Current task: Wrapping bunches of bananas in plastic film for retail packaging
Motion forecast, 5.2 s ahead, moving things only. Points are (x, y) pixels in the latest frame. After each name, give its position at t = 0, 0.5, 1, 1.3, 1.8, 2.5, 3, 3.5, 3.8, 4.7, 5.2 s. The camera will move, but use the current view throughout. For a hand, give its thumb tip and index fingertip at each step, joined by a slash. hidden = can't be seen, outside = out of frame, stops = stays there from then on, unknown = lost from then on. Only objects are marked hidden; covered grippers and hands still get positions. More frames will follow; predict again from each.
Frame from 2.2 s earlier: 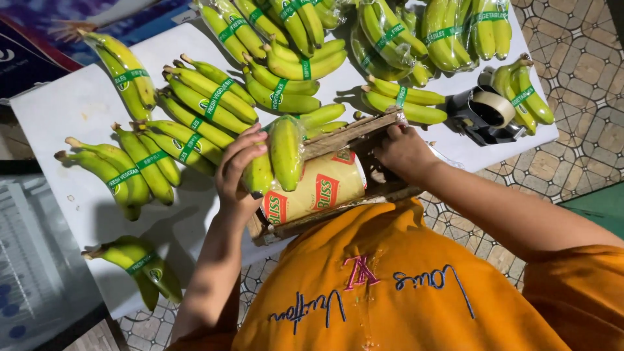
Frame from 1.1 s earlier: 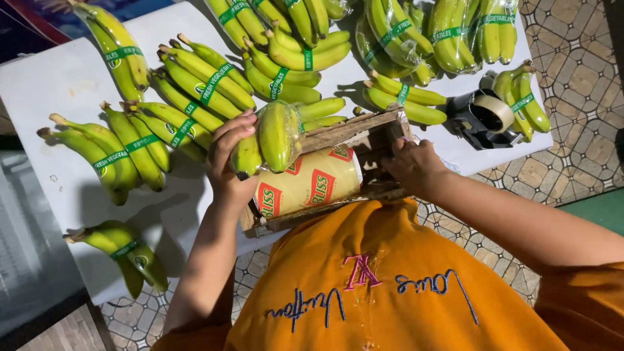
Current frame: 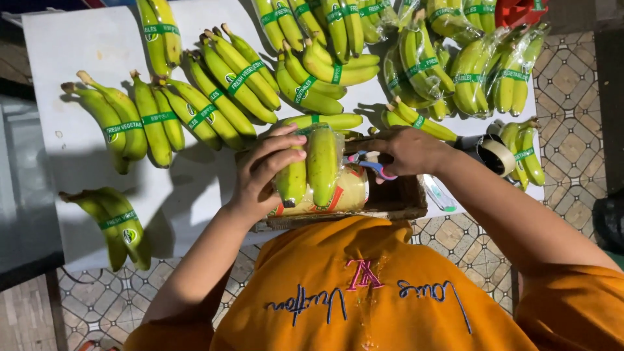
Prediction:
pair of green bananas with green tape band in clear film: (309, 166) (307, 169) (296, 165) (289, 163) (250, 115) (273, 116) (280, 106) (293, 120) (303, 128) (305, 150) (304, 171)
scissors with pink and blue handles: (363, 162) (351, 166) hidden hidden hidden (464, 239) stops
left hand: (307, 169)/(306, 157) (305, 171)/(304, 157) (295, 171)/(291, 155) (294, 176)/(285, 154) (238, 120)/(211, 100) (273, 147)/(225, 89) (276, 135)/(228, 80) (286, 139)/(257, 88) (300, 146)/(275, 96) (308, 167)/(278, 121) (303, 198)/(277, 149)
right hand: (390, 172)/(371, 151) (368, 173)/(354, 157) (340, 175)/(339, 162) (319, 172)/(306, 149) (424, 186)/(403, 175) (386, 152)/(370, 130) (351, 146)/(346, 146) (396, 134)/(386, 123) (367, 131)/(367, 113) (396, 159)/(387, 158) (358, 141)/(338, 114)

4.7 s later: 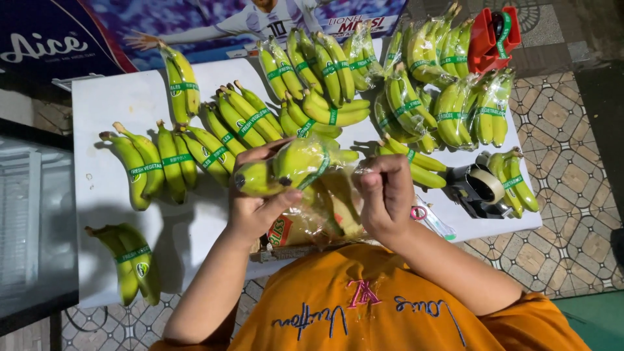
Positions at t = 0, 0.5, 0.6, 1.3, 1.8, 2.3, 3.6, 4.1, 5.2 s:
pair of green bananas with green tape band in clear film: (297, 175) (295, 191) (295, 191) (284, 181) (288, 176) (290, 169) (299, 203) (304, 211) (318, 188)
left hand: (301, 190)/(275, 152) (296, 216)/(273, 174) (298, 216)/(276, 174) (271, 200)/(250, 159) (272, 187)/(249, 150) (286, 183)/(259, 149) (280, 203)/(293, 155) (271, 222)/(303, 160) (297, 162)/(303, 140)
right hand: (373, 180)/(367, 180) (338, 165)/(322, 144) (332, 165)/(318, 152) (335, 174)/(336, 167) (339, 172)/(336, 173) (330, 185)/(321, 166) (350, 151)/(343, 164) (329, 152)/(325, 164) (351, 152)/(331, 152)

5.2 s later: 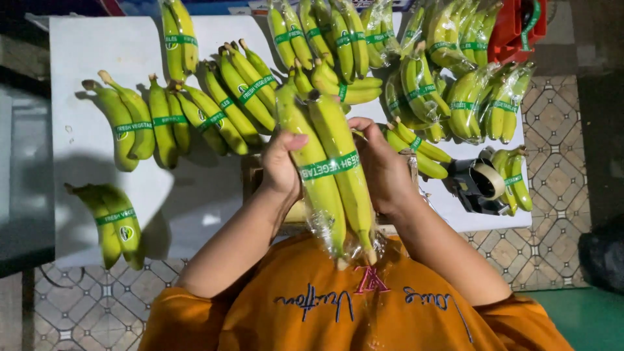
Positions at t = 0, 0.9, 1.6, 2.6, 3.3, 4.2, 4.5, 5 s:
pair of green bananas with green tape band in clear film: (328, 168) (382, 136) (392, 153) (385, 183) (388, 196) stops
left hand: (310, 137)/(318, 113) (357, 165)/(359, 178) (331, 146)/(338, 151) (349, 144)/(356, 152) (355, 142)/(362, 152) (360, 184)/(369, 157) (355, 195)/(354, 193) (340, 168)/(345, 181)
right hand: (368, 132)/(345, 130) (415, 129)/(398, 111) (413, 152)/(425, 126) (388, 188)/(393, 159) (400, 212)/(396, 163) (403, 210)/(400, 158) stops

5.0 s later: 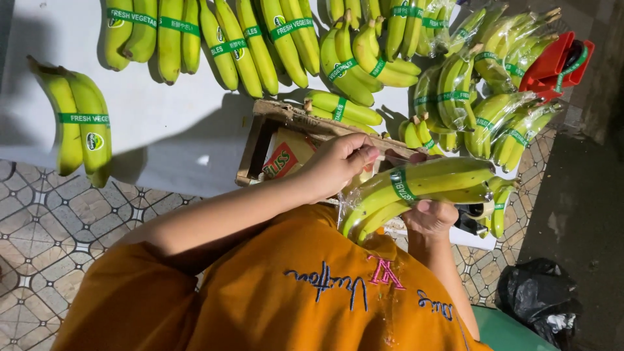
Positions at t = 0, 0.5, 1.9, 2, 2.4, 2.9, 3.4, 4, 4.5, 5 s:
pair of green bananas with green tape band in clear film: (409, 188) (414, 189) (409, 153) (411, 160) (392, 185) (397, 181) (388, 183) (387, 192) (387, 205) (390, 215)
left hand: (374, 147)/(375, 161) (384, 160)/(383, 172) (380, 150)/(382, 130) (389, 203)/(409, 115) (385, 242)/(389, 211) (383, 237)/(427, 205) (385, 238)/(398, 212) (385, 245)/(382, 218) (378, 258)/(374, 231) (380, 266)/(379, 236)
right hand: (416, 210)/(429, 160) (422, 212)/(440, 160) (412, 145)/(398, 138) (407, 147)/(390, 145) (378, 173)/(360, 179) (418, 180)/(411, 160) (429, 160)/(424, 161) (439, 151)/(432, 158) (432, 153)/(424, 159) (405, 172)/(391, 185)

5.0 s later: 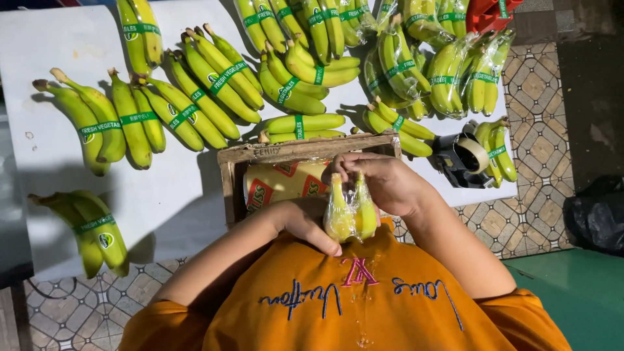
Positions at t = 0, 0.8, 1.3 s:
pair of green bananas with green tape band in clear film: (351, 209) (345, 187) (348, 194)
left hand: (354, 261)/(361, 230) (348, 229)/(350, 210) (344, 236)/(348, 220)
right hand: (344, 166)/(338, 182) (370, 181)/(365, 192) (339, 174)/(341, 177)

